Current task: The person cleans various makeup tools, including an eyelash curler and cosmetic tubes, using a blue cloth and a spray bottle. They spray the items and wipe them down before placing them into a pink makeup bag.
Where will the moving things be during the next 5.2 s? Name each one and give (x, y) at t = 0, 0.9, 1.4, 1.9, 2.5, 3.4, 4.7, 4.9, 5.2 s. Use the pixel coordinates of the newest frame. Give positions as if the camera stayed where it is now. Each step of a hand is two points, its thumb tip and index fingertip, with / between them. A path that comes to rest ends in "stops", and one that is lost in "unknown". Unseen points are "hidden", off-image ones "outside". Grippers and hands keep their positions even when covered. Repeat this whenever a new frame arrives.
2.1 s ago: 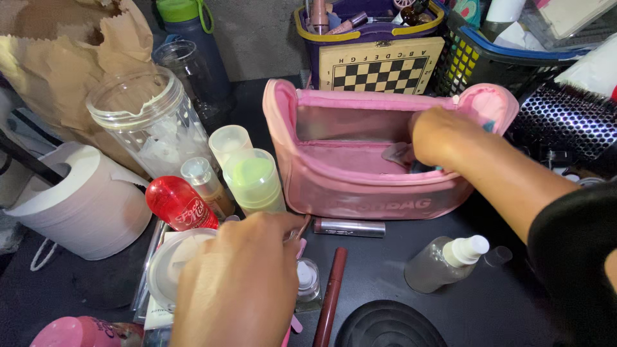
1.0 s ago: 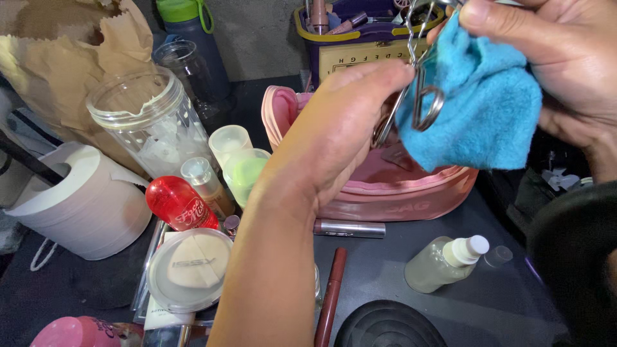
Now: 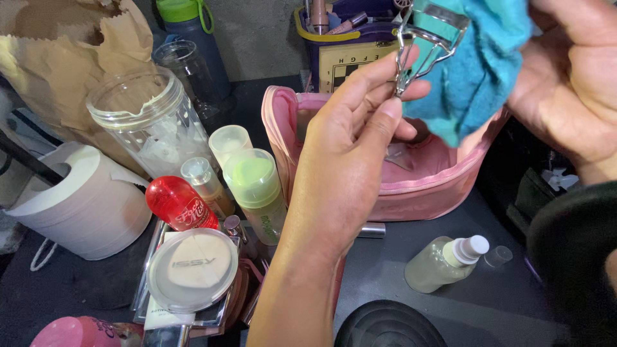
blue cloth: (468, 69) (442, 92) (473, 73) (441, 125) (419, 97) (459, 121) (471, 94) (463, 91) (462, 101)
metal eyelash curler: (403, 82) (403, 99) (382, 73) (405, 75) (397, 53) (409, 89) (413, 82) (404, 75) (395, 85)
left hand: (397, 106)/(408, 54) (389, 119)/(415, 83) (378, 91)/(375, 33) (395, 97)/(375, 38) (381, 123)/(335, 30) (370, 44)/(382, 29) (404, 129)/(407, 116) (429, 131)/(417, 125) (446, 123)/(417, 112)
right hand: outside (457, 53)/(430, 48) outside/(462, 2) (432, 43)/(411, 62) (411, 81)/(406, 79) (469, 54)/(420, 57) (494, 0)/outside (487, 21)/(456, 19) (448, 43)/(440, 53)

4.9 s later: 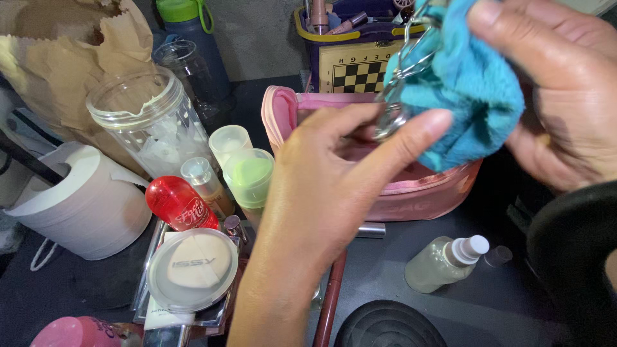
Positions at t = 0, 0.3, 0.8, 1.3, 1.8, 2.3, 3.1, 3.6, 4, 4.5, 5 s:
blue cloth: (463, 92) (462, 101) (441, 121) (450, 135) (472, 76) (424, 174) (444, 150) (465, 126) (367, 106) (383, 133) (456, 76)
metal eyelash curler: (403, 75) (394, 85) (390, 83) (408, 94) (408, 60) (403, 78) (371, 85) (313, 77) (304, 58) (322, 59) (405, 62)
left hand: (429, 131)/(416, 126) (446, 123)/(417, 113) (380, 97)/(359, 126) (404, 103)/(379, 132) (347, 87)/(369, 122) (400, 113)/(386, 118) (374, 69)/(406, 98) (317, 45)/(350, 26) (317, 43)/(346, 37) (325, 68)/(343, 43) (403, 78)/(398, 39)
right hand: (486, 21)/(456, 19) (447, 44)/(439, 53) (438, 68)/(431, 67) (434, 40)/(429, 72) (524, 6)/(492, 10) (416, 82)/(387, 109) (404, 87)/(406, 102) (504, 38)/(461, 63) (366, 155)/(344, 141) (377, 167)/(352, 145) (472, 11)/(434, 19)

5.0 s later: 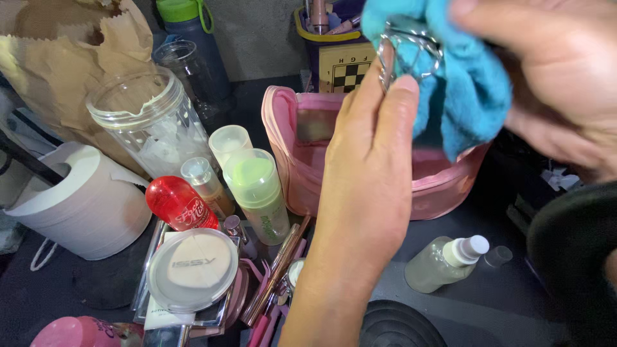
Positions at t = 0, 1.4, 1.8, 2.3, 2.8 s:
blue cloth: (458, 77) (445, 123) (437, 184) (425, 168) (408, 146)
metal eyelash curler: (407, 63) (296, 236) (299, 236) (296, 243) hidden
left hand: (404, 79)/(399, 40) (273, 281)/(279, 232) (276, 285)/(284, 258) (265, 273)/(279, 263) (329, 146)/(329, 146)
right hand: (474, 11)/(436, 20) (431, 81)/(422, 64) (390, 196)/(381, 187) (376, 201)/(352, 200) (372, 98)/(367, 98)

